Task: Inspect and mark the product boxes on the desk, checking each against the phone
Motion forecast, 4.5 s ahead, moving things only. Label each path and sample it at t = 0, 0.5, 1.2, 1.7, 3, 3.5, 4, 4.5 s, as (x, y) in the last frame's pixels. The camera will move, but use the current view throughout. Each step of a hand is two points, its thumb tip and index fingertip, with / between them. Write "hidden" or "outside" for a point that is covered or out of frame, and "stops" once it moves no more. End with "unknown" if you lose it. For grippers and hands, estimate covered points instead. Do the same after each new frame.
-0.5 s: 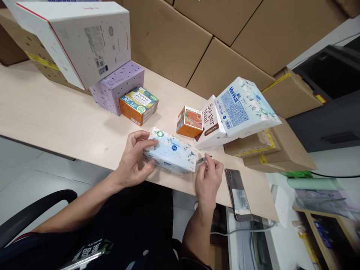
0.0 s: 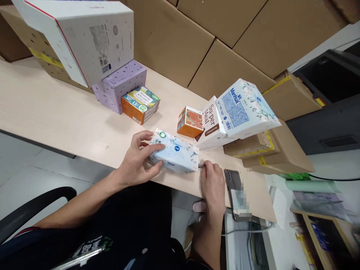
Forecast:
black pen: (201, 166) (239, 190) (219, 168) (214, 165) (201, 169) (207, 160) stops
smartphone in a clear case: (237, 194) (237, 194) (237, 194) (237, 194) (237, 194) (235, 184) (234, 192) (237, 211)
left hand: (159, 160)/(164, 148) (173, 174)/(184, 174) (179, 169)/(190, 165) (179, 169)/(186, 165) (179, 165)/(183, 162) (177, 166)/(183, 163) stops
right hand: (206, 168)/(201, 166) (230, 181)/(231, 179) (201, 155)/(196, 158) (197, 152)/(193, 156) (207, 168)/(205, 158) (222, 177)/(239, 173) (226, 191)/(245, 188) (243, 216)/(212, 180)

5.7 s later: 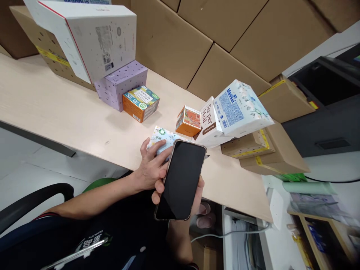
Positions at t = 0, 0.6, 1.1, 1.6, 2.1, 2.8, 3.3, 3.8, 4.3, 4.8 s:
small floral Manhua tissue pack: hidden (168, 141) (174, 147) (175, 148) (170, 147) (199, 109) stops
smartphone in a clear case: (181, 180) (186, 181) (234, 187) (229, 186) (231, 194) stops
green and orange Bioking box: (141, 103) (141, 103) (141, 103) (141, 103) (141, 103) (141, 103) (145, 100) (157, 131) (171, 147) (167, 144)
right hand: (197, 173)/(162, 173) (205, 174)/(169, 171) (228, 194)/(238, 186) (223, 187)/(236, 181) (167, 167)/(178, 143) (188, 117)/(212, 111) (171, 164)/(168, 160) (177, 165)/(173, 162) (177, 166)/(181, 153) (166, 172)/(180, 151)

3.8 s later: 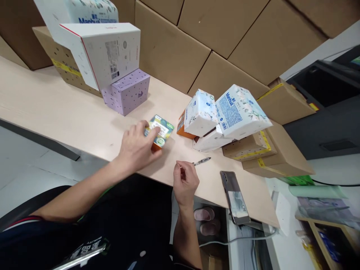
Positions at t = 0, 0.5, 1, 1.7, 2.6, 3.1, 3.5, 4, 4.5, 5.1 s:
black pen: (201, 161) (201, 161) (201, 161) (201, 161) (201, 161) (201, 161) (201, 161) (197, 161) (215, 173) (226, 170)
green and orange Bioking box: (160, 133) (173, 148) (169, 145) (168, 147) (166, 148) (164, 149) (167, 146) (166, 146) (165, 148) (172, 150)
left hand: (159, 145)/(158, 128) (164, 156)/(165, 138) (160, 156)/(162, 140) (166, 163)/(160, 141) (159, 166)/(155, 143) (168, 169)/(171, 147) (167, 163)/(172, 153) (165, 165)/(159, 127) (166, 165)/(171, 125) (174, 167)/(179, 166)
right hand: (179, 166)/(175, 163) (178, 167)/(183, 154) (168, 172)/(182, 152) (173, 176)/(180, 153) (176, 170)/(179, 153) (171, 173)/(178, 154) (193, 167)/(192, 156) (201, 165)/(194, 159) (209, 167)/(210, 168) (214, 160)/(215, 161)

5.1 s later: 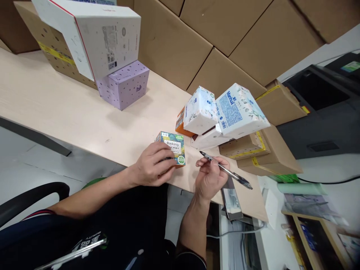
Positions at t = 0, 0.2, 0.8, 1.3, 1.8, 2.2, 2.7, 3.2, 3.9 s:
black pen: (224, 169) (219, 160) (194, 145) (191, 146) (195, 148) (209, 165) (190, 156) (193, 155) (193, 155)
smartphone in a clear case: (232, 200) (232, 200) (232, 200) (232, 200) (232, 200) (232, 200) (232, 200) (226, 187) hidden
left hand: (173, 166)/(178, 164) (172, 171)/(177, 170) (171, 169)/(175, 169) (171, 169)/(174, 169) (171, 170)/(174, 169) (170, 170)/(175, 169) (170, 171)/(175, 169) (165, 166)/(172, 165) (166, 164)/(174, 162)
right hand: (212, 159)/(213, 160) (203, 149)/(199, 147) (177, 143)/(173, 147) (175, 143)/(171, 147) (179, 143)/(176, 144) (202, 156)/(201, 150) (197, 160)/(195, 151) (221, 188)/(232, 184) unknown

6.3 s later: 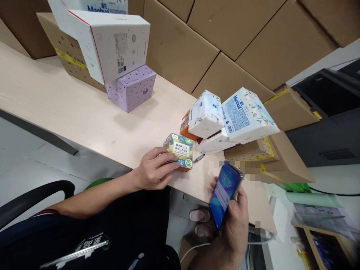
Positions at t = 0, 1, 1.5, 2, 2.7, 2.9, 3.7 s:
green and orange Bioking box: (179, 151) (161, 125) (181, 115) (177, 116) stops
flat white box with red trim: (111, 44) (111, 44) (111, 44) (115, 47) (164, 138) (163, 144) (158, 150)
left hand: (171, 168)/(180, 165) (167, 139)/(168, 127) (175, 127)/(184, 114) (120, 80)/(75, 15) (138, 135)/(136, 114) (139, 136)/(139, 118) (134, 131)/(140, 121)
right hand: (224, 194)/(233, 181) (220, 190)/(232, 182) (201, 181)/(204, 173) (201, 180)/(203, 174) (188, 172)/(197, 161) (178, 167)/(194, 152) (184, 173)/(190, 157)

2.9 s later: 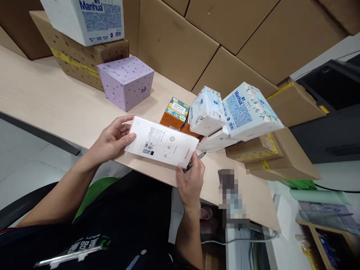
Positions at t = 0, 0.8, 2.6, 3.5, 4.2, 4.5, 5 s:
black pen: (200, 157) (200, 157) (194, 159) (206, 174) (180, 173) stops
flat white box with red trim: (161, 143) (157, 149) (120, 128) (153, 130) stops
left hand: (137, 135)/(137, 117) (133, 130)/(138, 119) (138, 157)/(103, 125) (155, 153)/(154, 135) (150, 154)/(147, 136) stops
right hand: (178, 166)/(194, 151) (184, 172)/(190, 156) (188, 161)/(193, 155) (203, 181)/(206, 179) (182, 177)/(185, 170) (179, 174)/(182, 168) (179, 172)/(179, 168)

